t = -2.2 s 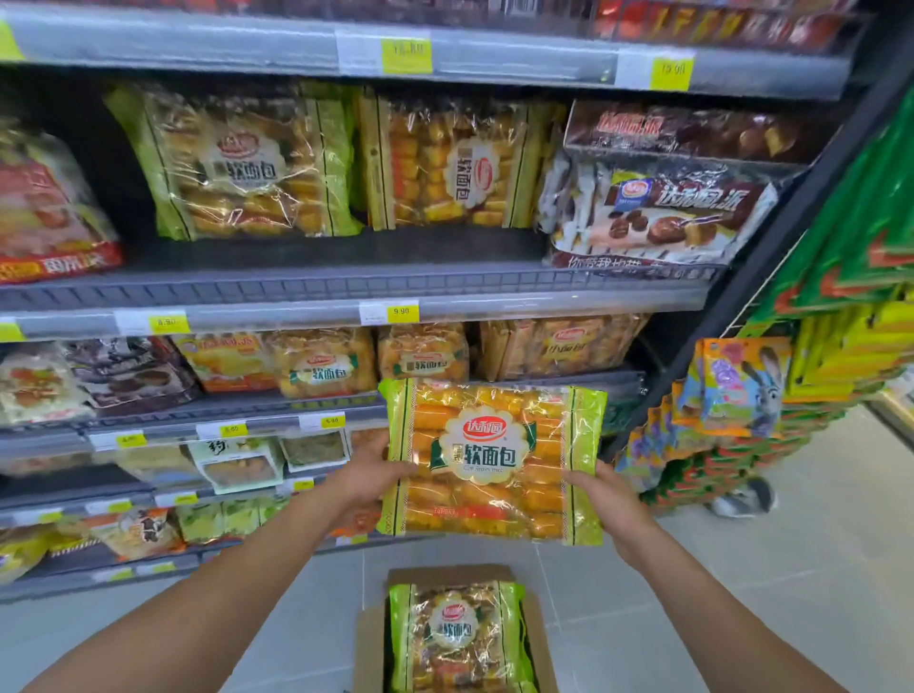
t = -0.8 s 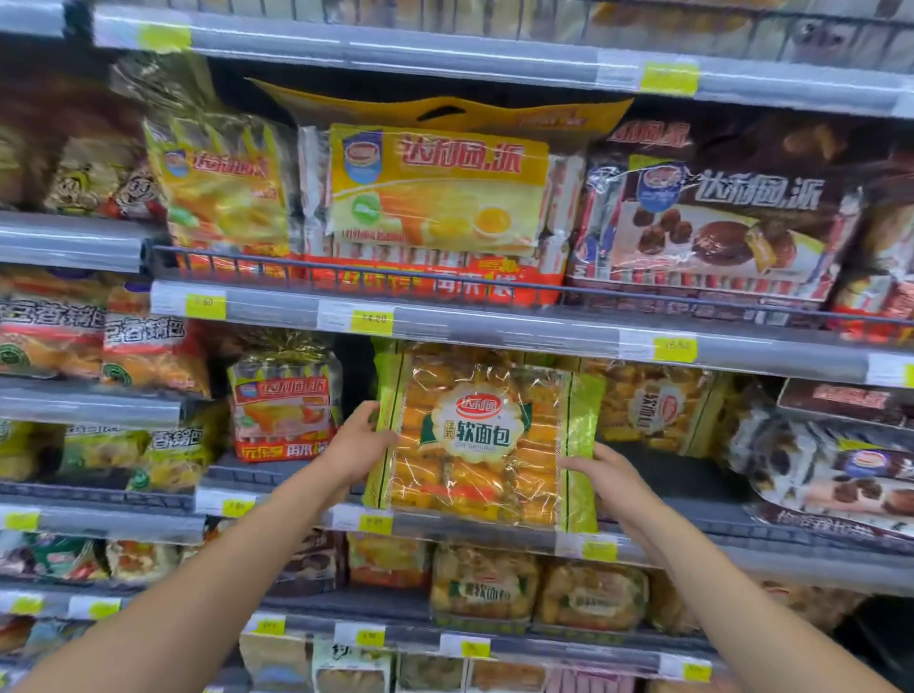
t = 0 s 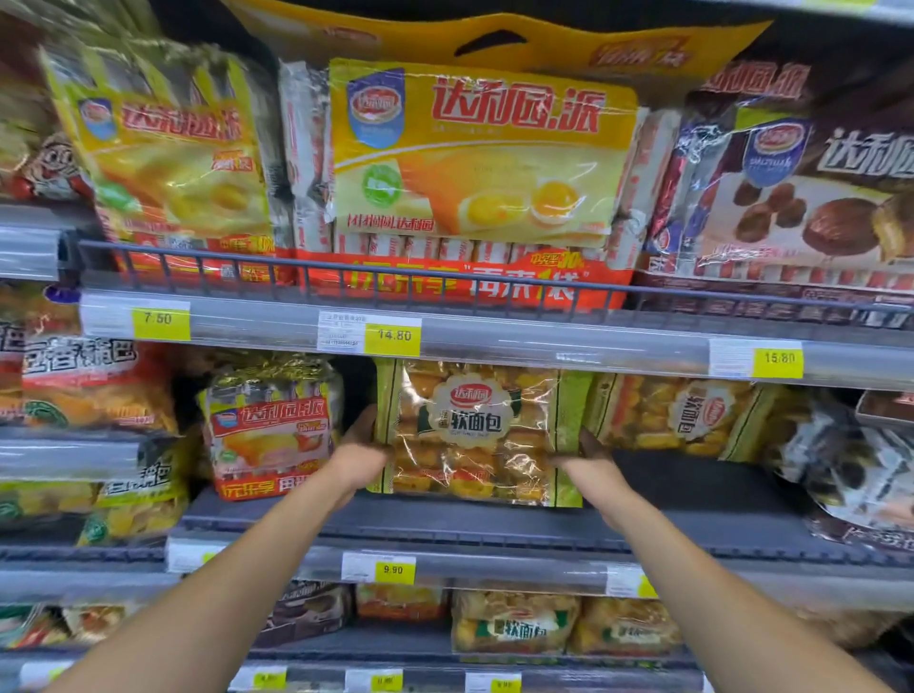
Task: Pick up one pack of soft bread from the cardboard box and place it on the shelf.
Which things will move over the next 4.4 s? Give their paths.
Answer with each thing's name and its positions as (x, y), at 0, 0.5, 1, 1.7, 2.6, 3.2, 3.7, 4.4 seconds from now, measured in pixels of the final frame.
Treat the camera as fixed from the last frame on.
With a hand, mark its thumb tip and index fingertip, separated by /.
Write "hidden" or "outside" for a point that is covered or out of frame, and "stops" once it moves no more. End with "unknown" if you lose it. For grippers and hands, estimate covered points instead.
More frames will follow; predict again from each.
green-edged soft bread pack: (478, 432) (480, 424) (482, 419) (477, 414) (438, 388) stops
left hand: (395, 462)/(387, 410) (410, 481)/(409, 483) (405, 472)/(418, 461) (425, 486)/(419, 464) outside/(656, 644) outside outside outside
right hand: (538, 447)/(577, 422) (521, 493)/(523, 504) (509, 484)/(514, 475) (507, 489)/(514, 467) outside/(733, 655) outside outside outside

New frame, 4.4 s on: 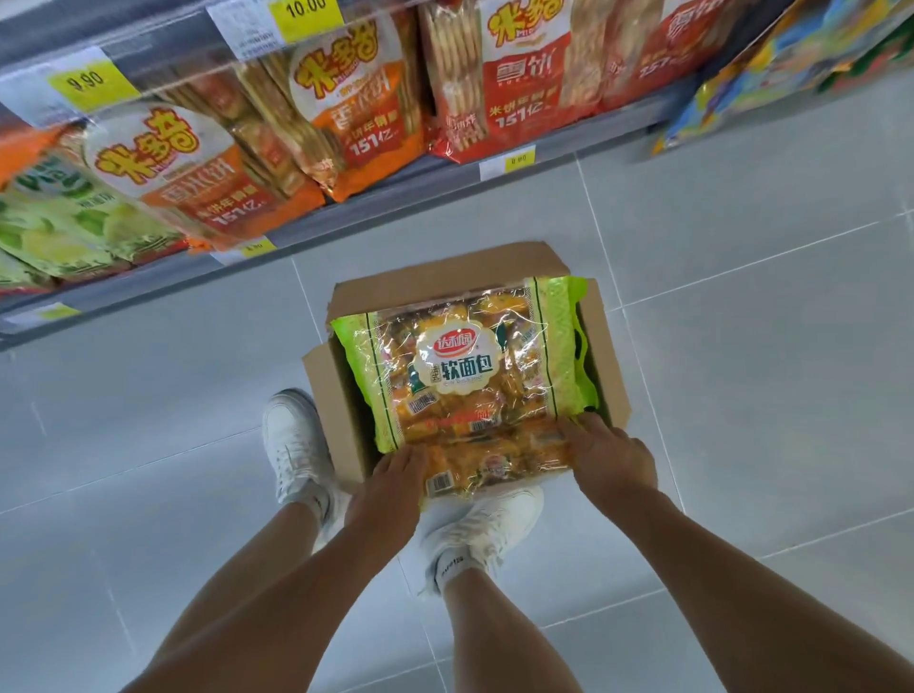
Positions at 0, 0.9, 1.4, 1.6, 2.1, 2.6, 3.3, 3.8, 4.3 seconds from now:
green-edged soft bread pack: (493, 460) (501, 500) hidden hidden hidden hidden hidden hidden hidden
left hand: (410, 502)/(424, 450) (361, 547)/(416, 491) outside/(123, 378) unknown
right hand: (583, 457)/(562, 412) (645, 493)/(604, 455) outside unknown

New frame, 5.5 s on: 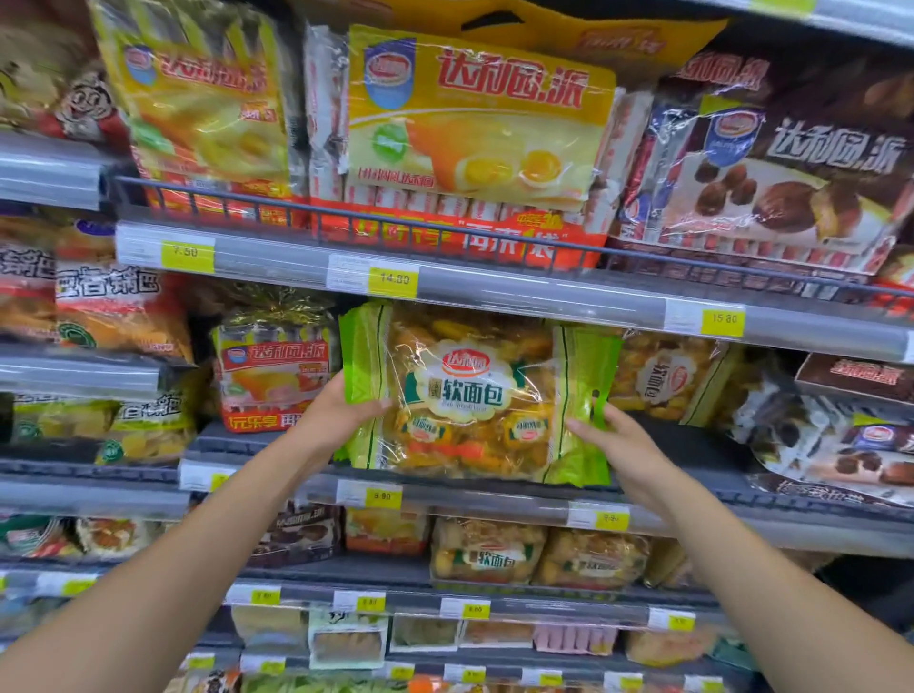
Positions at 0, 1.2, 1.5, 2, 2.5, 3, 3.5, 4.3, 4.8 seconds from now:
green-edged soft bread pack: (476, 397) (459, 388) (464, 382) (461, 383) stops
left hand: (399, 387)/(357, 357) (404, 425)/(396, 427) (409, 417)/(403, 416) (396, 428)/(398, 431) (482, 514)/(476, 481) outside outside outside outside
right hand: (564, 406)/(584, 391) (506, 441)/(516, 447) (505, 431)/(516, 435) (519, 446)/(521, 438) (634, 531)/(622, 510) outside outside outside outside

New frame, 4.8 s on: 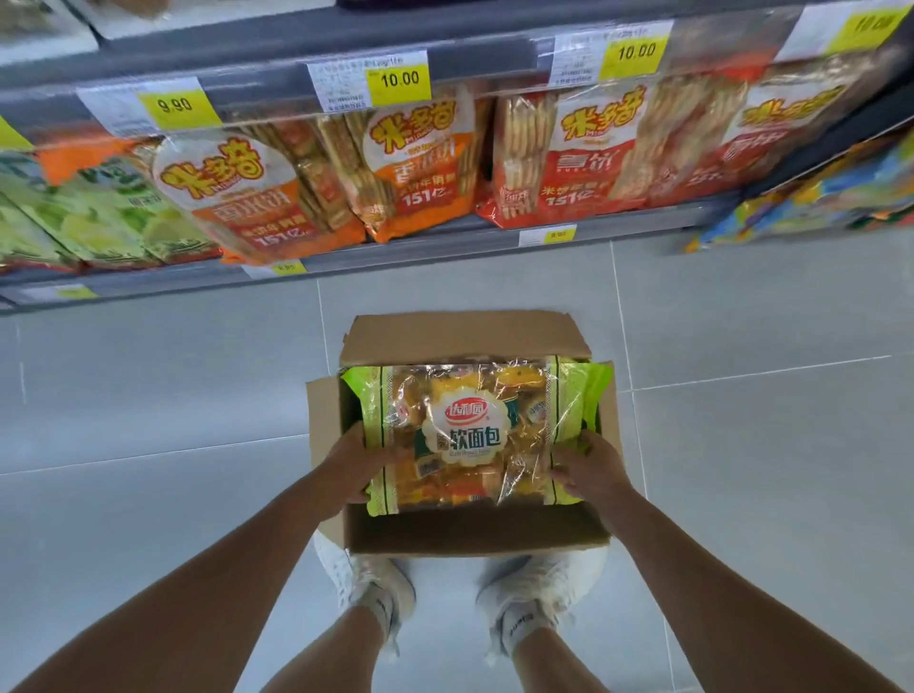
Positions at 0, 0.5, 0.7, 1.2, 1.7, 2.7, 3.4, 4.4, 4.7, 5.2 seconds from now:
left hand: (414, 454)/(394, 436) (383, 466)/(359, 439) (331, 467)/(309, 434) unknown
right hand: (556, 455)/(560, 448) (575, 467)/(584, 454) (631, 476)/(632, 467) unknown

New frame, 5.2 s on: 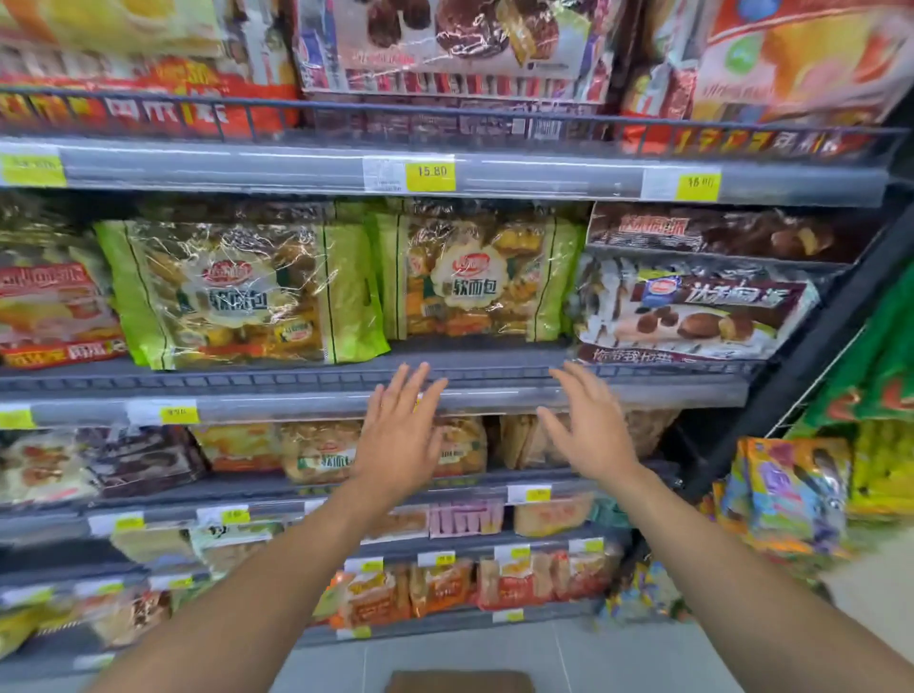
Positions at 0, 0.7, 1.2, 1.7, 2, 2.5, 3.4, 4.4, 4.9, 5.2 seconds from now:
green-edged soft bread pack: outside outside outside outside outside outside (538, 587) (526, 519) (529, 502) (531, 494)
left hand: (441, 428)/(440, 382) (424, 663)/(423, 607) outside outside outside outside (455, 555)/(443, 553) (369, 510)/(390, 504) (359, 418)/(404, 429) (415, 474)/(391, 437)
right hand: (541, 406)/(552, 370) (528, 663)/(549, 616) outside outside outside outside (646, 570)/(662, 592) (640, 510)/(647, 499) (647, 471)/(641, 449) (661, 473)/(656, 454)

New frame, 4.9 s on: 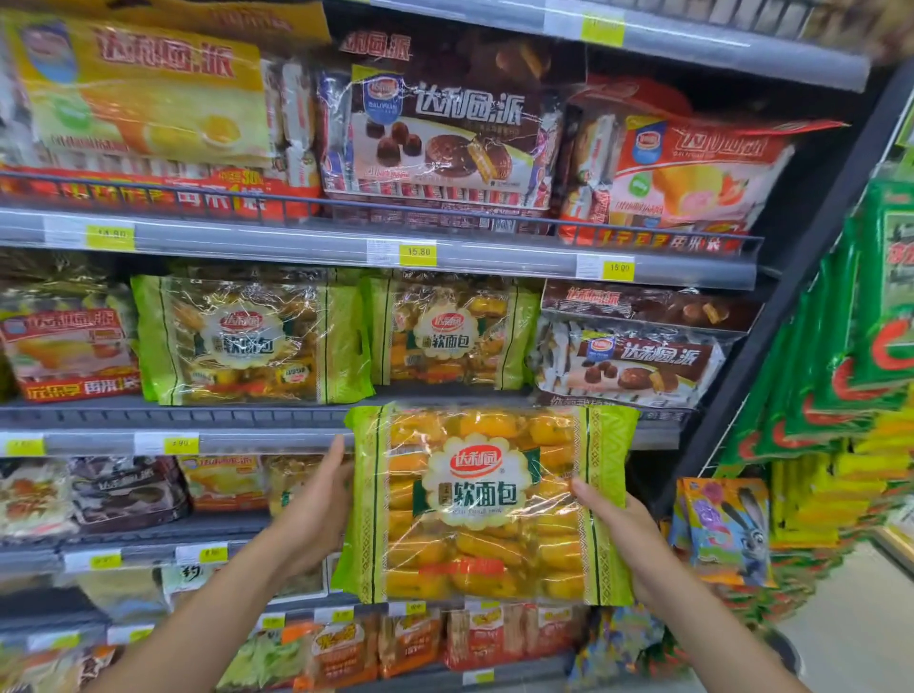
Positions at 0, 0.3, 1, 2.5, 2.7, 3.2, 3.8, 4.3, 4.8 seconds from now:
green-edged soft bread pack: (486, 503) (484, 497) (462, 419) (464, 368) (466, 368) (469, 373) (451, 355) (451, 355) hidden
left hand: (352, 438)/(386, 452) (396, 484)/(376, 458) (367, 395)/(342, 366) (384, 386)/(408, 365) (387, 382)/(410, 363) (396, 381)/(410, 362) (410, 452)/(412, 417) (389, 641)/(391, 597) outside
right hand: (575, 477)/(579, 469) (584, 478)/(592, 475) (519, 406)/(553, 394) (470, 394)/(476, 386) (470, 390)/(477, 382) (473, 388)/(476, 380) (500, 444)/(503, 418) (497, 640)/(498, 610) outside

